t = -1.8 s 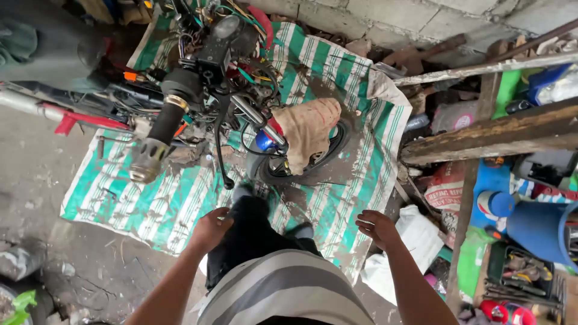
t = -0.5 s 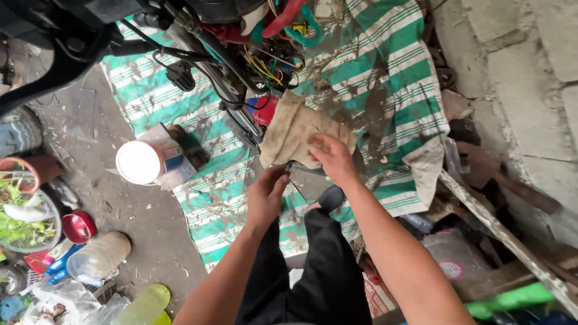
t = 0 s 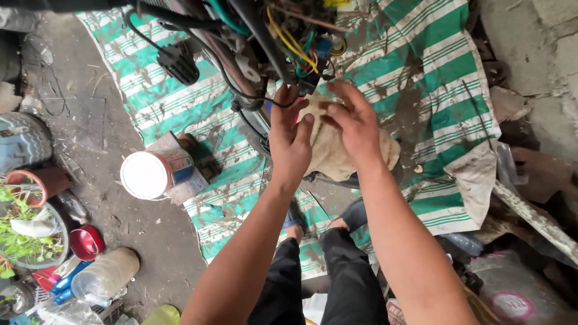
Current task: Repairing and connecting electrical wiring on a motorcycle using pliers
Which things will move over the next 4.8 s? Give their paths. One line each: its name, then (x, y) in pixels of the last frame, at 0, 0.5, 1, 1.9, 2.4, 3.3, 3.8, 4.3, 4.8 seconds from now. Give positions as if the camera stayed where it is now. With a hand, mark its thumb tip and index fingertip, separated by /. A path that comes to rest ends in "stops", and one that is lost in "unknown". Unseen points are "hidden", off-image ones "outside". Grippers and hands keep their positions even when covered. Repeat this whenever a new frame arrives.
left hand: (307, 116)/(284, 87) (297, 121)/(285, 88) (300, 115)/(300, 85) (303, 110)/(292, 81) (296, 87)/(287, 80) (282, 80)/(282, 75) (288, 81)/(285, 76) (298, 80)/(292, 73) (290, 138)/(302, 139)
right hand: (330, 106)/(334, 81) (304, 94)/(315, 68) (303, 97)/(314, 71) (304, 99)/(315, 74) (324, 146)/(329, 125) (354, 242)/(350, 233) (360, 251)/(356, 240) (352, 241)/(347, 233) (340, 223)/(335, 218)

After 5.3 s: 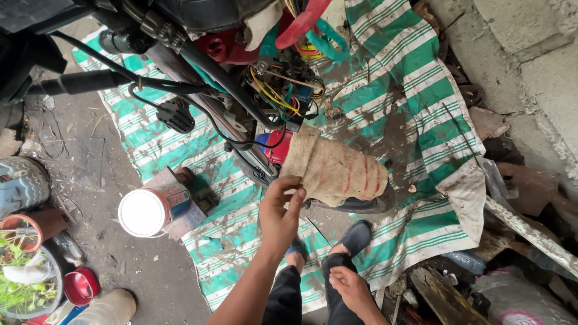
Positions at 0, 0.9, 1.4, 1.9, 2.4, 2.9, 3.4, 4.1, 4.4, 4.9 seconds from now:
left hand: (303, 189)/(302, 182) (261, 141)/(229, 138) (264, 145)/(227, 136) (265, 156)/(231, 136) (264, 157)/(231, 136) (264, 156)/(231, 137) (263, 154)/(231, 134) (267, 150)/(232, 133) (268, 151)/(233, 134) (265, 149)/(227, 134)
right hand: (329, 274)/(328, 269) (329, 137)/(324, 117) (311, 133)/(310, 105) (293, 151)/(290, 127) (299, 148)/(297, 132) (310, 143)/(310, 134) (335, 112)/(334, 94) (303, 160)/(291, 128) (340, 64)/(332, 53) (347, 13)/outside

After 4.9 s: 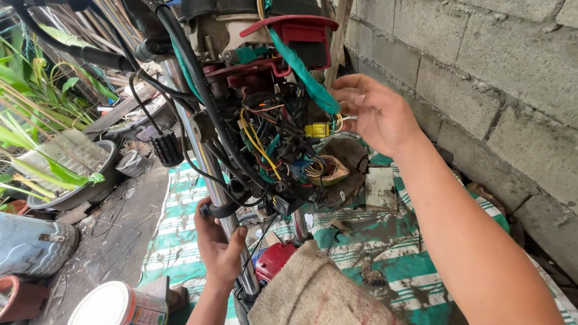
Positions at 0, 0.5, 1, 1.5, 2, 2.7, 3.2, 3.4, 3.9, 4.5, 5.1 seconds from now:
left hand: (242, 227)/(211, 198) (242, 227)/(211, 197) (241, 228)/(211, 198) (240, 227)/(211, 196) (241, 225)/(211, 193) (247, 221)/(212, 192) (257, 218)/(220, 188) (259, 219)/(222, 189) (252, 224)/(217, 191) (247, 225)/(214, 191) (247, 227)/(213, 193)
right hand: (352, 99)/(337, 84) (368, 83)/(312, 96) (365, 95)/(308, 100) (329, 151)/(326, 148) (321, 160)/(320, 161) (320, 174)/(309, 164) (323, 198)/(311, 168) (322, 195)/(316, 169) (320, 191)/(326, 178) (309, 188)/(307, 186) (316, 177)/(314, 182)

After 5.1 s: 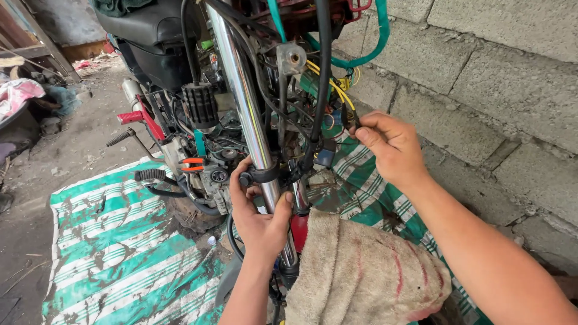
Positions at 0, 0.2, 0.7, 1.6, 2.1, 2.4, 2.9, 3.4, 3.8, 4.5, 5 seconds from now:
yellow wires with black taped ends: (343, 95) (343, 93) (335, 96) (334, 98) (332, 101) (331, 98) stops
right hand: (358, 125)/(354, 131) (356, 128)/(353, 133) (351, 131)/(352, 132) (346, 135)/(345, 132) (344, 128)/(353, 113) (341, 111)/(335, 104) (342, 106)/(339, 103) (345, 102)/(343, 100) (343, 111)/(345, 96) (341, 122)/(341, 93) (345, 110)/(342, 104)

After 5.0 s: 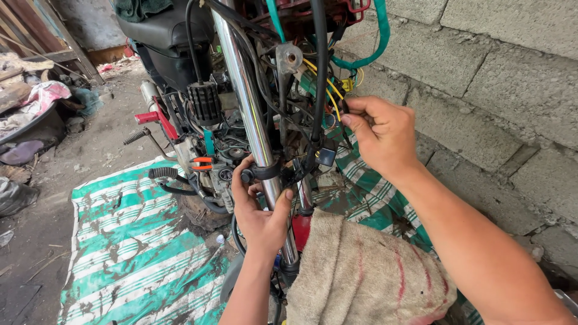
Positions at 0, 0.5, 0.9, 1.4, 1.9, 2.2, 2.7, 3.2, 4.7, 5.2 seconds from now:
yellow wires with black taped ends: (333, 97) (334, 97) (331, 98) (333, 98) (327, 102) (325, 101) (316, 99) stops
left hand: (292, 190)/(246, 163) (293, 190)/(246, 163) (291, 190)/(245, 163) (291, 190)/(245, 163) (290, 189)/(250, 163) (283, 193)/(252, 168) (281, 187)/(241, 169) (284, 186)/(249, 169) (282, 192)/(239, 173) (283, 193)/(239, 172)
right hand: (347, 110)/(344, 104) (347, 108)/(344, 102) (340, 114)/(343, 100) (341, 109)/(342, 107) (337, 117)/(335, 115) (344, 119)/(339, 111) (382, 123)/(379, 118) (322, 85)/(312, 77) (305, 67)/(287, 76) (308, 83)/(295, 76)

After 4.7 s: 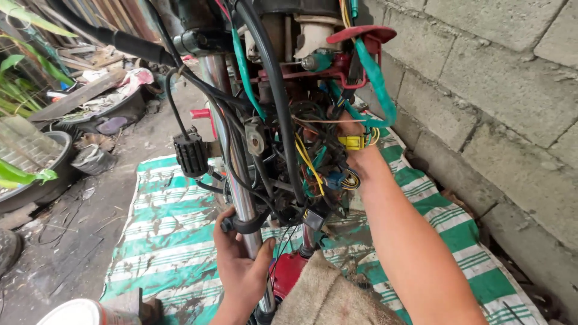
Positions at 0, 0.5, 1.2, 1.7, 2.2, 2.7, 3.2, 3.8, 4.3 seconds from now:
left hand: (271, 240)/(235, 211) (270, 242)/(235, 210) (269, 239)/(233, 210) (265, 242)/(230, 210) (257, 248)/(230, 210) (251, 253)/(223, 215) (250, 259)/(220, 220) (234, 262)/(205, 223) outside
right hand: (329, 107)/(311, 111) (337, 118)/(325, 108) (332, 120)/(334, 117) (328, 122)/(322, 112) (344, 141)/(341, 141) (385, 211)/(396, 218) (416, 282)/(426, 273) outside outside

